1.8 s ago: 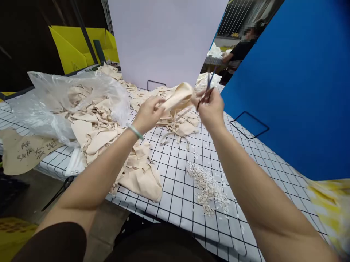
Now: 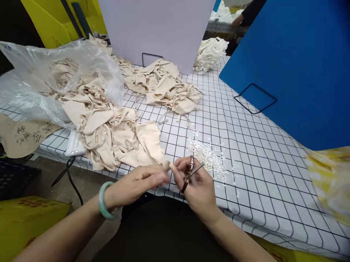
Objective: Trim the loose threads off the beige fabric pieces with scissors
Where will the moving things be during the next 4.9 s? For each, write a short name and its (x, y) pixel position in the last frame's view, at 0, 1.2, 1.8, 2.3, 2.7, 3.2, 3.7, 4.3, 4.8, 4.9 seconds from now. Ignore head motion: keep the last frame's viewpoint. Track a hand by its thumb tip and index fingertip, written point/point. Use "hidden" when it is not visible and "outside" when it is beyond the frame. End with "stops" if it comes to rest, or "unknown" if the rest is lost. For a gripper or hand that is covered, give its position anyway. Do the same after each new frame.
metal scissors: (189, 175) (188, 163) (197, 179) (197, 179) (207, 183) (238, 195) (204, 171) (213, 198) (221, 180) (192, 172)
beige fabric piece: (152, 146) (160, 145) (173, 146) (175, 146) (181, 148) (185, 151) (174, 165) (177, 183) (177, 178) (173, 176)
left hand: (165, 172)/(164, 189) (173, 155)/(177, 167) (193, 168)/(192, 182) (197, 172)/(199, 183) (208, 175)/(209, 186) (221, 188)/(212, 197) (172, 132)/(169, 133) (161, 157)/(175, 157) (174, 149)/(171, 155) (173, 150)/(171, 158)
right hand: (171, 172)/(177, 176) (169, 176)/(173, 173) (186, 191)/(205, 195) (187, 190)/(207, 195) (198, 190)/(214, 199) (220, 188)/(221, 189) (185, 171)/(191, 162) (188, 192)/(194, 191) (188, 179)/(190, 168) (176, 174)/(180, 163)

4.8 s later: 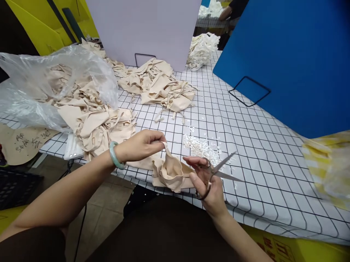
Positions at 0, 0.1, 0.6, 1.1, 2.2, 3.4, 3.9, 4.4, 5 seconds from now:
metal scissors: (214, 172) (187, 166) (169, 155) (170, 133) (191, 171) (216, 176) (171, 163) (168, 149) (165, 136)
beige fabric piece: (171, 172) (166, 170) (158, 168) (157, 170) (179, 169) (183, 161) (162, 165) (164, 45) hidden
left hand: (167, 145)/(165, 151) (166, 146)/(164, 153) (152, 146)/(150, 153) (158, 151)/(166, 164) (185, 160)/(186, 177) (212, 163)/(206, 180) (160, 160)/(160, 158) (158, 64)/(161, 56) (141, 142)/(142, 145)
right hand: (182, 173)/(185, 162) (171, 169)/(175, 158) (155, 159)/(163, 152) (154, 148)/(156, 147) (181, 182)/(198, 186) (204, 180)/(212, 186) (162, 165)/(166, 163) unknown

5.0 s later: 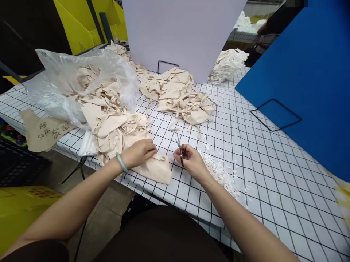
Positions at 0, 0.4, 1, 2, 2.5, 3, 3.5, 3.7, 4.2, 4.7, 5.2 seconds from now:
metal scissors: (181, 149) (187, 149) (200, 141) (200, 147) (183, 163) (198, 180) (209, 190) (210, 191) (212, 192) (220, 197) (242, 192)
beige fabric piece: (155, 169) (160, 171) (172, 161) (175, 173) (171, 182) (183, 182) (179, 170) (179, 170) (182, 170) (186, 171) (182, 169)
left hand: (155, 151)/(155, 155) (163, 157)/(162, 158) (155, 150)/(158, 148) (174, 169)/(177, 190) (173, 156)/(177, 171) (198, 166)/(201, 183) (206, 178)/(208, 195) (207, 178)/(208, 195) (211, 183)/(212, 199) (222, 186)/(220, 201) (221, 187)/(221, 195)
right hand: (173, 155)/(178, 154) (172, 153)/(178, 150) (183, 150)/(189, 147) (182, 162)/(185, 155) (170, 169)/(174, 166) (181, 186)/(183, 182) (197, 200)/(212, 206) (198, 200)/(216, 208) (201, 199)/(216, 210) (209, 197)/(228, 216) (216, 190)/(213, 186)

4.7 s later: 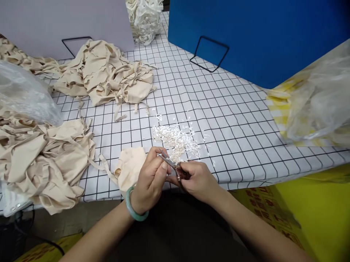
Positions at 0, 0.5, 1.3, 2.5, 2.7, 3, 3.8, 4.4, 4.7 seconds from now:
metal scissors: (176, 168) (187, 155) (152, 128) (119, 159) (131, 151) (144, 154) (148, 181) stops
beige fabric piece: (131, 167) (126, 167) (129, 163) (92, 180) (94, 180) (101, 176) stops
left hand: (165, 162)/(170, 176) (151, 171)/(163, 174) (104, 185)/(110, 179) (101, 189)/(115, 194) (109, 193)/(114, 195) (100, 191)/(118, 191) (121, 181)/(137, 191) (124, 185)/(139, 198) (127, 184)/(140, 195)
right hand: (165, 176)/(188, 181) (165, 167)/(166, 162) (131, 147)/(142, 143) (97, 168)/(102, 166) (107, 162)/(110, 161) (122, 165)/(127, 162) (137, 207)/(163, 192) (138, 204)/(164, 192) (138, 204)/(166, 193)

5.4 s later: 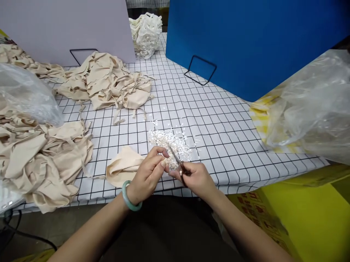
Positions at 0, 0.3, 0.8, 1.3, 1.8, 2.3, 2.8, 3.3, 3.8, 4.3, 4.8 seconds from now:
metal scissors: (180, 164) (171, 166) (177, 150) (114, 114) (130, 122) (78, 116) (103, 130) (125, 156) (108, 114) (131, 130) (104, 175)
beige fabric piece: (125, 166) (125, 166) (100, 169) (103, 140) hidden hidden hidden hidden hidden hidden hidden
beige fabric piece: hidden hidden hidden hidden (59, 139) (53, 140) (26, 152) (100, 170) (80, 163) (108, 166) (103, 171)
left hand: (165, 161)/(169, 174) (165, 162)/(164, 180) (80, 159)/(93, 169) (100, 121)/(100, 122) (130, 123)/(135, 121) (79, 147)/(83, 144) (74, 147)/(95, 142) (120, 183)/(124, 170) (48, 155)/(50, 163) (99, 182)/(102, 186) (85, 189)/(93, 194)
right hand: (167, 173)/(185, 180) (161, 177)/(167, 188) (159, 162)/(166, 151) (109, 124)/(108, 118) (127, 138)/(129, 137) (79, 128)/(83, 122) (86, 149)/(98, 140) (111, 171)/(124, 155) (89, 147)/(104, 133) (117, 140)/(130, 133) (98, 185)/(101, 174)

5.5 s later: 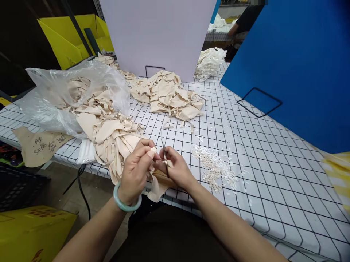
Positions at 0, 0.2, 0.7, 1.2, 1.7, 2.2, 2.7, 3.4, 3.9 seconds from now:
metal scissors: (165, 154) (180, 163) (195, 180) (194, 180) (208, 183) (232, 168) (185, 130) (196, 157) (192, 164)
beige fabric piece: (160, 178) (168, 170) (175, 162) (175, 161) (181, 162) (198, 176) (173, 166) (170, 163) (177, 159)
left hand: (153, 150)/(159, 161) (164, 157)/(170, 168) (185, 169)/(191, 179) (188, 171)/(195, 180) (205, 172)/(209, 183) (225, 165)/(220, 176) (166, 141)/(156, 141) (174, 178)/(174, 182) (190, 173)/(194, 181)
right hand: (152, 166)/(160, 160) (171, 177)/(178, 171) (186, 193)/(204, 196) (185, 192)/(203, 197) (199, 187)/(214, 198) (207, 175)/(214, 163) (176, 138)/(181, 134) (179, 165)/(187, 159) (178, 172)/(185, 164)

